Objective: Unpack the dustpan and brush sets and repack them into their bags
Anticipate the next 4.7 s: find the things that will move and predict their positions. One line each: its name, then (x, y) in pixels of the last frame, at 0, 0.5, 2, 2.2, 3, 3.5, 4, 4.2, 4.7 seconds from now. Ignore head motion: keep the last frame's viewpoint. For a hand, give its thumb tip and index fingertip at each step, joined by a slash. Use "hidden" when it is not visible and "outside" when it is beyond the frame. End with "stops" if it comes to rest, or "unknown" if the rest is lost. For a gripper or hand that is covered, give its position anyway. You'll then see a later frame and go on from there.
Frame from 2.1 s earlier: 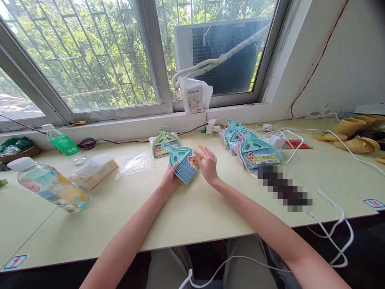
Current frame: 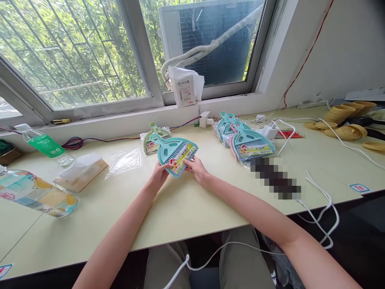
teal dustpan and brush set: (177, 154) (180, 153) (178, 151) (177, 160) (182, 154) (178, 156) (180, 150) (183, 148) (183, 148)
colorful paper label: (182, 159) (185, 156) (187, 153) (185, 160) (188, 156) (185, 159) (186, 155) (188, 154) (190, 154)
clear plastic bag: (124, 162) (124, 162) (143, 157) (143, 160) (155, 146) (160, 147) (172, 142) (176, 142) (175, 145)
left hand: (174, 165)/(173, 155) (152, 154)/(152, 150) (145, 167)/(153, 161) (142, 166)/(149, 156) (155, 164)/(167, 152) (169, 162)/(171, 151) (169, 157)/(173, 154) (174, 159)/(179, 156) (181, 163)/(159, 149)
right hand: (182, 159)/(184, 157) (185, 158)/(189, 155) (186, 156)/(188, 151) (186, 162)/(186, 156) (189, 159)/(189, 155) (184, 160)/(185, 157) (185, 158)/(188, 155) (186, 156)/(190, 154) (188, 156)/(191, 154)

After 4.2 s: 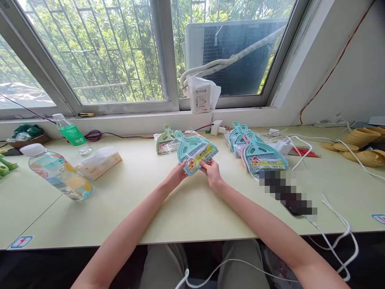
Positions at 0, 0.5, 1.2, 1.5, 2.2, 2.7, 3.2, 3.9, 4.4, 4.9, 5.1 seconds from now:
teal dustpan and brush set: (196, 152) (197, 151) (181, 163) (180, 166) (189, 158) (195, 154) (196, 152) (185, 154) (192, 156) (195, 157) (197, 154)
colorful paper label: (200, 158) (202, 158) (191, 169) (190, 171) (199, 163) (201, 160) (203, 159) (192, 161) (198, 163) (200, 164) (204, 162)
clear plastic bag: (190, 144) (189, 147) (173, 165) (172, 169) (186, 159) (193, 156) (195, 155) (185, 157) (192, 158) (196, 158) (199, 156)
left hand: (187, 160)/(191, 159) (192, 165)/(173, 149) (185, 167)/(191, 158) (183, 168)/(186, 158) (191, 168)/(194, 157) (179, 158)/(164, 150) (190, 162)/(190, 158) (177, 161)/(174, 154) (179, 163)/(180, 160) (186, 165)/(185, 160) (181, 158)/(188, 157)
right hand: (199, 160)/(202, 158) (200, 160)/(203, 158) (188, 170)/(190, 165) (186, 173)/(187, 167) (192, 166)/(194, 161) (198, 161)/(201, 159) (198, 160)/(201, 158) (208, 157)/(203, 155) (206, 155)/(205, 156) (207, 157)/(204, 148) (211, 156)/(207, 149)

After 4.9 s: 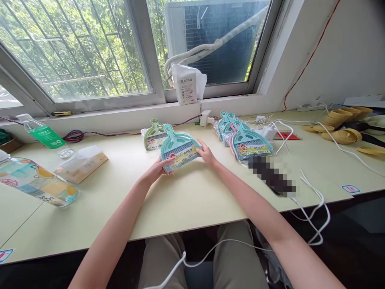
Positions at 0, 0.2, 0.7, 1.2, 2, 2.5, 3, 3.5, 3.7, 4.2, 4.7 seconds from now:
teal dustpan and brush set: (179, 149) (181, 147) (177, 145) (159, 137) (157, 135) stops
colorful paper label: (182, 157) (184, 154) (180, 154) (163, 144) (157, 143) stops
clear plastic bag: (179, 151) (181, 148) (177, 147) (160, 138) (156, 134) stops
teal dustpan: (250, 143) (250, 143) (250, 143) (250, 143) (250, 140) (229, 128) (181, 144) (177, 147) (179, 147) stops
teal hand brush: (248, 140) (248, 140) (248, 140) (248, 140) (249, 137) (228, 126) (179, 142) (176, 145) (177, 144) (181, 147) (180, 145)
colorful paper label: (254, 150) (254, 150) (254, 150) (254, 150) (258, 149) (231, 148) (192, 145) (184, 152) (185, 151) (189, 150) (189, 149)
clear plastic bag: (251, 145) (251, 145) (251, 145) (251, 145) (251, 142) (230, 129) (181, 146) (179, 151) (177, 146) (143, 129) (121, 154)
left hand: (174, 159)/(174, 154) (167, 152)/(176, 151) (168, 155)/(165, 153) (151, 149)/(146, 150) (160, 147)/(159, 139) (182, 155)/(184, 152) (175, 151)/(176, 146) (164, 151)/(166, 148) (162, 149)/(168, 148) (127, 148)/(135, 144) (151, 142)/(155, 138)
right hand: (196, 149)/(192, 140) (199, 147)/(195, 141) (194, 151)/(193, 145) (196, 152)/(193, 147) (230, 141)/(233, 138) (217, 134)/(215, 137) (179, 157)/(180, 160) (190, 149)/(192, 148) (190, 150)/(194, 147) (192, 148)/(197, 144) (192, 148)/(197, 144)

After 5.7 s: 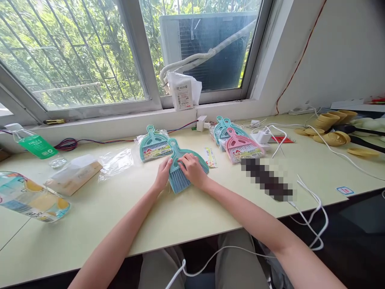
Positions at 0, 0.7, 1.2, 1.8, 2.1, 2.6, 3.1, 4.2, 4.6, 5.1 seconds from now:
teal dustpan: (191, 165) (192, 171) (170, 164) (173, 175) (167, 172) (179, 177) (187, 184) (187, 183) stops
teal hand brush: (179, 169) (187, 169) (210, 155) (206, 168) (206, 167) (185, 173) (186, 180) (186, 179) stops
left hand: (174, 158)/(178, 158) (178, 158)/(184, 155) (158, 156)/(161, 157) (163, 166)/(160, 168) (158, 160)/(158, 161) (177, 163)/(178, 161) (181, 168)/(180, 173) (182, 165)/(184, 168) (182, 167)/(182, 172) (180, 167)/(181, 167)
right hand: (180, 163)/(178, 161) (191, 153)/(192, 162) (207, 141)/(206, 152) (207, 157)/(206, 154) (205, 155)/(204, 154) (187, 158)/(188, 160) (184, 165)/(182, 164) stops

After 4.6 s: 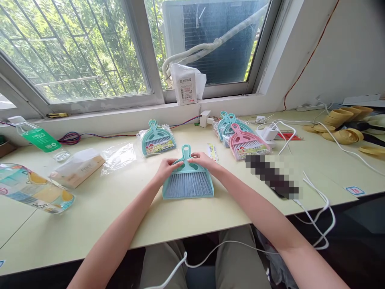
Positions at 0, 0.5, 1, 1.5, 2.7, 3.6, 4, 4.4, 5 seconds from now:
teal dustpan: (188, 179) (186, 178) (180, 160) (177, 158) (181, 155) (181, 152) stops
teal hand brush: (188, 175) (185, 174) (179, 158) (176, 157) (179, 152) (179, 150) stops
colorful paper label: (213, 152) (213, 152) (211, 155) (205, 161) (187, 161) (187, 157) (187, 158) (187, 158) (189, 155)
clear plastic bag: (119, 158) (119, 158) (119, 158) (119, 158) (119, 158) (119, 158) (118, 160) (121, 159) (124, 135)
left hand: (185, 162)/(184, 167) (182, 162)/(183, 163) (175, 159)/(175, 156) (173, 158)/(171, 155) (182, 162)/(176, 153) (138, 153)/(130, 146) (139, 157)/(136, 158) (126, 165)/(130, 161) (116, 152)/(118, 137)
right hand: (186, 161)/(187, 159) (185, 160)/(186, 157) (206, 155)/(203, 149) (203, 155)/(204, 151) (193, 150)/(198, 152) (187, 156)/(191, 154) (187, 157)/(190, 154) (187, 157)/(190, 154) (189, 154)/(192, 153)

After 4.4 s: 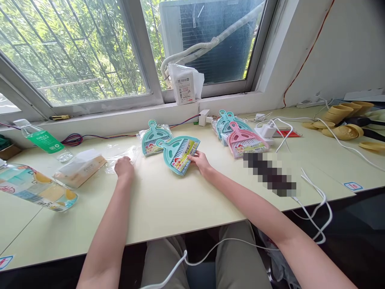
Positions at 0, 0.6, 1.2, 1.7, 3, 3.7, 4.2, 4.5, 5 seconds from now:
teal dustpan: (179, 153) (181, 150) (184, 147) (180, 150) (182, 150) (181, 146) (177, 152) (174, 157) (173, 158)
teal hand brush: (177, 150) (180, 148) (182, 145) (178, 149) (180, 148) (179, 143) (175, 149) (172, 154) (171, 155)
colorful paper label: (185, 157) (187, 154) (190, 150) (187, 152) (187, 152) (188, 150) (183, 157) (182, 162) (181, 163)
clear plastic bag: (122, 158) (124, 136) (154, 142) (150, 141) (166, 139) (172, 136) (163, 148) (163, 157) (160, 162)
left hand: (127, 164)/(131, 160) (117, 151)/(118, 137) (148, 157)/(155, 148) (144, 157)/(148, 145) (171, 157)/(172, 143) (176, 153)/(179, 149) (175, 157)/(175, 147) (172, 160)/(180, 150) (174, 160)/(181, 151)
right hand: (186, 156)/(189, 153) (188, 153)/(191, 152) (191, 150)/(194, 148) (188, 153)/(190, 150) (186, 153)/(188, 151) (187, 151)/(190, 149) (181, 157)/(183, 153) (178, 160)/(180, 155) (178, 162)/(179, 157)

